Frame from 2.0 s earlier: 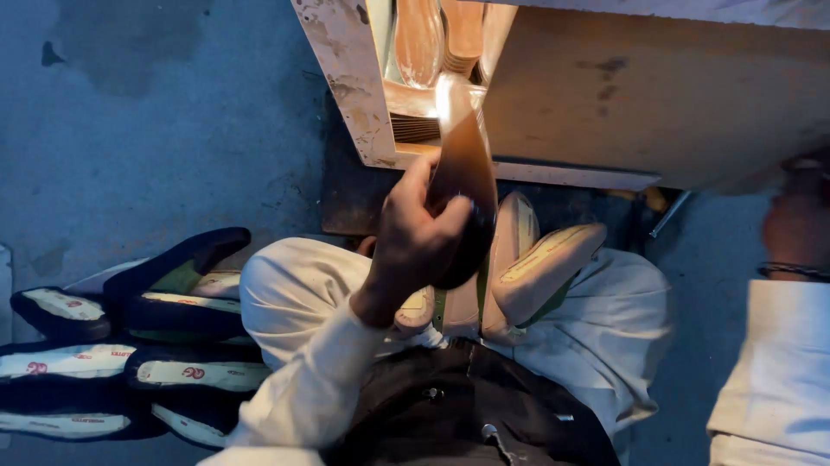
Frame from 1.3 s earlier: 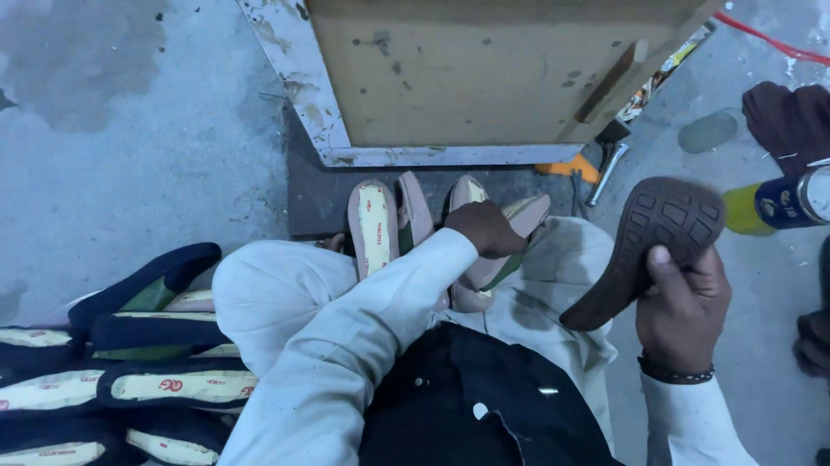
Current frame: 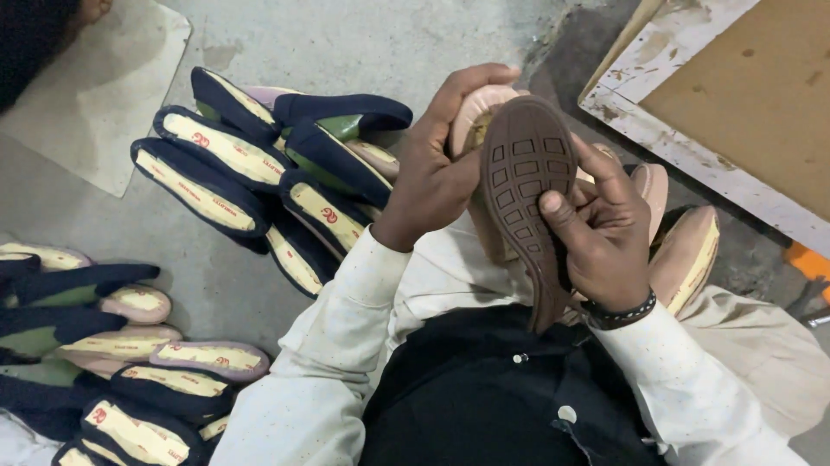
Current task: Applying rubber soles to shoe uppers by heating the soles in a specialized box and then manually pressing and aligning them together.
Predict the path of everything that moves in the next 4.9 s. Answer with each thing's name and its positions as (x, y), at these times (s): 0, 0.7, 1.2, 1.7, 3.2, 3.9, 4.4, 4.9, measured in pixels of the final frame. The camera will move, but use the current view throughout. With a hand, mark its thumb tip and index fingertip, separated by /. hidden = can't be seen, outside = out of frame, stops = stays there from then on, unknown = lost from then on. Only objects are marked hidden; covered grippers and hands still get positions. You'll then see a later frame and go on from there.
brown rubber sole: (532, 207) (530, 207) (533, 211) (518, 221) (519, 248) (546, 245) (544, 269) (546, 256)
pink loafer upper: (482, 175) (495, 178) (507, 186) (506, 206) (506, 241) (539, 228) (553, 243) (553, 250)
left hand: (510, 122)/(514, 81) (463, 110)/(523, 88) (521, 125)/(533, 100) (513, 146)/(522, 111) (488, 332)/(464, 257) (546, 301)/(524, 188) (571, 262)/(558, 176) (571, 180)/(581, 145)
right hand: (547, 197)/(569, 134) (542, 195)/(565, 133) (542, 199)/(564, 136) (525, 211)/(543, 149) (548, 206)/(573, 169) (573, 230)/(596, 196) (581, 251)/(594, 253) (609, 196)/(616, 166)

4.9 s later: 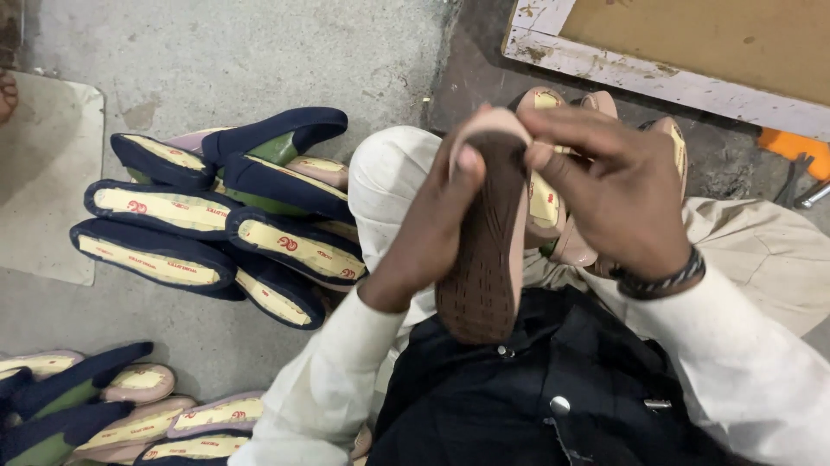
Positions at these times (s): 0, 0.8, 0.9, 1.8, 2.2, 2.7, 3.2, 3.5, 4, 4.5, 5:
brown rubber sole: (485, 236) (452, 250) (459, 246) (465, 238) (416, 264) (407, 264) (412, 275) (427, 280) (459, 255) (462, 202) (483, 204)
pink loafer upper: (493, 227) (459, 246) (465, 243) (471, 235) (414, 252) (410, 256) (409, 264) (424, 272) (452, 251) (466, 199) (477, 205)
left hand: (474, 154)/(492, 107) (483, 267)/(458, 221) (501, 273)/(462, 226) (496, 274)/(453, 220) (363, 264)/(342, 217) (412, 269)/(370, 204) (415, 247)/(377, 218) (409, 229)/(415, 220) (405, 162)/(439, 197) (370, 92)/(384, 163) (480, 180)/(462, 142)
right hand: (529, 154)/(528, 121) (508, 300)/(493, 242) (497, 352)/(503, 250) (444, 149)/(464, 143) (519, 286)/(508, 236) (469, 310)/(467, 268) (421, 269)/(428, 238) (421, 251)/(425, 217) (457, 135)/(459, 184) (470, 309)/(472, 208) (479, 335)/(485, 223)

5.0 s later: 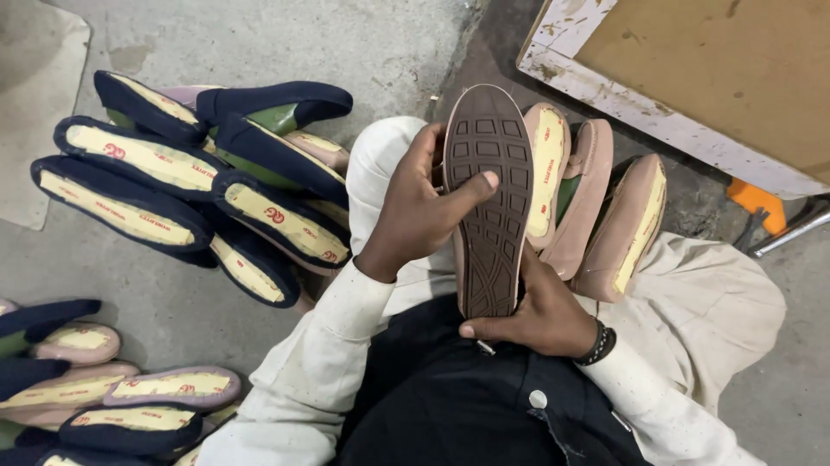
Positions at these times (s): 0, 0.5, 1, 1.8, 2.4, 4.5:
brown rubber sole: (489, 201) (506, 250) (504, 257) hidden hidden hidden
pink loafer upper: (489, 198) (504, 244) (501, 250) (298, 70) outside hidden
brown heating box lid: (720, 75) (720, 75) (720, 75) (720, 75) (744, 48) (806, 91)
left hand: (493, 176)/(478, 137) (517, 224)/(523, 171) (527, 195)/(513, 209) unknown
right hand: (464, 329)/(484, 221) (525, 234)/(542, 151) (537, 192)/(528, 168) (628, 229)/(612, 215) (798, 166)/(821, 159) outside

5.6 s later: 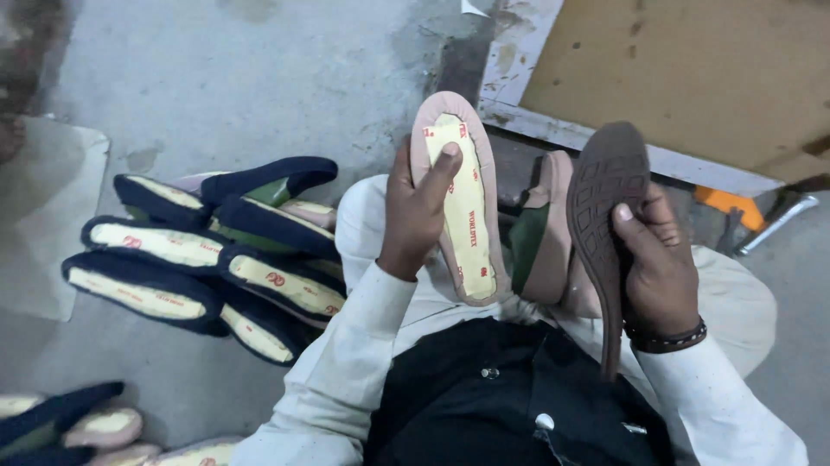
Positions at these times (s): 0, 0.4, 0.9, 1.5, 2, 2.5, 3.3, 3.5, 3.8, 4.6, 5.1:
brown rubber sole: (606, 233) (457, 236) (427, 228) (421, 229) (421, 238) (396, 237) (464, 266) (456, 268) (448, 267) (460, 269) (470, 285)
pink loafer upper: (458, 198) (391, 214) (376, 213) (391, 212) (399, 220) (385, 222) (437, 254) (434, 255) (432, 258) (447, 253) (476, 255)
left hand: (459, 150)/(451, 139) (383, 177)/(368, 119) (323, 171)/(378, 123) (394, 165)/(389, 131) (395, 182)/(384, 130) (319, 199)/(308, 181) (436, 359)/(407, 290) (433, 358)/(405, 290) (432, 357)/(404, 290) (453, 341)/(419, 263) (486, 269)/(472, 199)
right hand: (621, 207)/(616, 181) (463, 222)/(467, 159) (435, 217)/(443, 155) (431, 219)/(439, 154) (432, 229)/(437, 165) (466, 268)/(463, 193) (493, 212)/(509, 171) (481, 208)/(498, 177) (468, 205)/(482, 181) (479, 224)/(488, 202) (501, 254)/(516, 261)

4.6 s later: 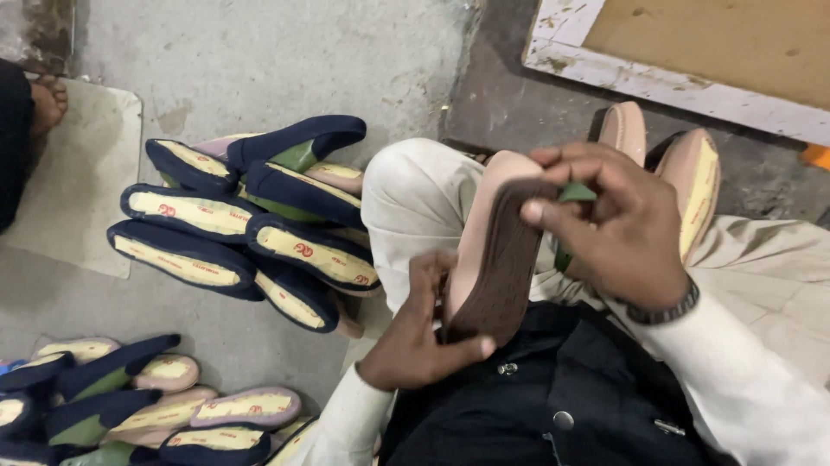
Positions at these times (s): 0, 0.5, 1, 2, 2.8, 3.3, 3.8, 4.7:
brown rubber sole: (499, 259) (511, 282) (511, 286) (484, 259) (488, 253) (507, 262) (476, 261) (465, 271)
pink loafer upper: (485, 239) (520, 249) (517, 259) (498, 255) (497, 249) (499, 250) (487, 253) (470, 258)
left hand: (489, 339)/(453, 247) (531, 270)/(517, 179) (522, 234)/(526, 166) (505, 284)/(489, 236) (527, 279)/(474, 228) (468, 330)/(465, 218) (470, 263)/(441, 191) (463, 240)/(456, 203)
right hand: (525, 208)/(537, 181) (551, 247)/(569, 255) (553, 231)/(584, 184) (513, 380)/(534, 268) (480, 212)/(496, 198) (548, 207)/(536, 163) (533, 319)/(539, 283) (480, 258)/(494, 245)

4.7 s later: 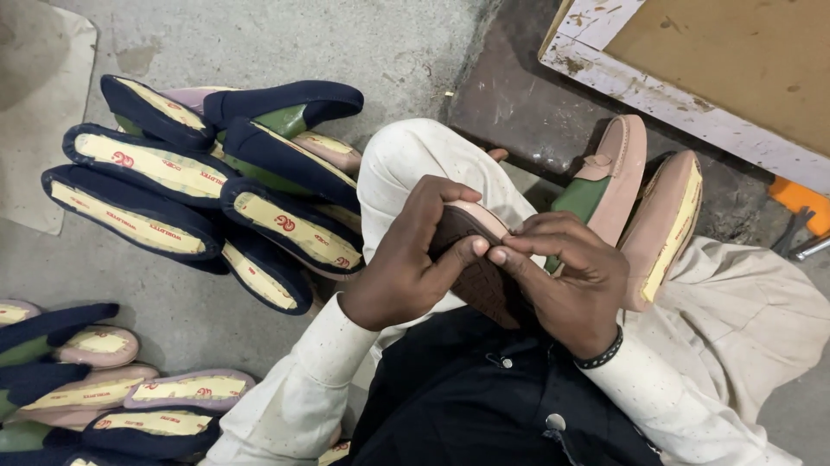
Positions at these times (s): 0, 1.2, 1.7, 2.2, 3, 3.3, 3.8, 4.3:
brown rubber sole: (477, 265) (555, 253) (564, 225) (586, 263) (570, 262) (508, 217) hidden hidden
pink loafer upper: (484, 252) (583, 261) (588, 232) (608, 268) (588, 263) (492, 223) outside outside
left hand: (483, 233)/(480, 192) (540, 123)/(528, 175) (611, 207)/(579, 130) (601, 232)/(602, 194) (642, 220)/(607, 186) (506, 155)/(473, 160) outside/(141, 18) (490, 107)/(496, 114)
right hand: (490, 253)/(508, 241) (602, 210)/(573, 180) (537, 324)/(553, 237) (648, 194)/(618, 173) (640, 189)/(612, 162) (635, 204)/(598, 180) (590, 207)/(582, 201) (622, 175)/(616, 168)

